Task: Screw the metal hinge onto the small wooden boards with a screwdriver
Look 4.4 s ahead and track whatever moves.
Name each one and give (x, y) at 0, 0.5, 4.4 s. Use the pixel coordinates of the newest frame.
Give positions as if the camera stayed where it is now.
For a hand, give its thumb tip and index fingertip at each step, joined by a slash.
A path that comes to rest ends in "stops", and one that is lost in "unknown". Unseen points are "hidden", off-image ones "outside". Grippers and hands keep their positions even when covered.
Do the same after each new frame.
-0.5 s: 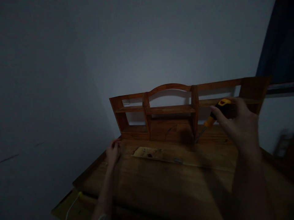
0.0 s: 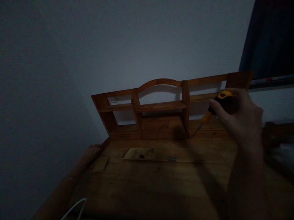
yellow and black screwdriver: (211, 112) (201, 115) (229, 183)
small square wooden board: (100, 164) (100, 164) (155, 142)
right hand: (210, 103)/(224, 91) (198, 106)/(210, 94) (176, 160)/(177, 167)

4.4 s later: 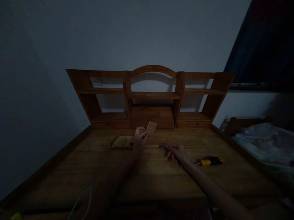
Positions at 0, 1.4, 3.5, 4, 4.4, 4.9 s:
small square wooden board: (151, 128) (156, 136) (165, 156) stops
left hand: (150, 132)/(151, 132) (153, 137)/(153, 137) (166, 157)/(164, 158) (165, 155)/(163, 155) (166, 154)/(164, 156) (161, 151)/(160, 151)

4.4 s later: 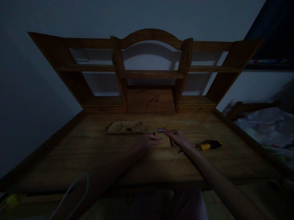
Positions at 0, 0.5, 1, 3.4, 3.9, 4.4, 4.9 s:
yellow and black screwdriver: (206, 147) (206, 147) (206, 147) (206, 147) (206, 147) (209, 155) (198, 135)
left hand: (164, 141)/(162, 141) (158, 137)/(157, 137) (155, 130)/(154, 131) (157, 129)/(156, 138) unknown

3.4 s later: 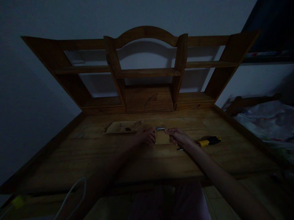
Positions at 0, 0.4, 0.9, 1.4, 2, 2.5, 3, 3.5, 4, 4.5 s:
yellow and black screwdriver: (204, 142) (204, 142) (204, 150) (192, 133) (161, 90) (159, 98) (157, 100) (155, 102) (153, 102) (156, 100)

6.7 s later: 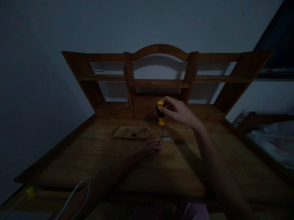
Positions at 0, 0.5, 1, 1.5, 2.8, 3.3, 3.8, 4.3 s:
yellow and black screwdriver: (161, 117) (166, 119) (168, 119) (169, 119) (166, 119) (166, 121) stops
right hand: (160, 109)/(161, 107) (159, 110)/(163, 107) (166, 113)/(165, 110) (165, 110)/(166, 110) (159, 111)/(163, 109) (164, 117)/(163, 112) stops

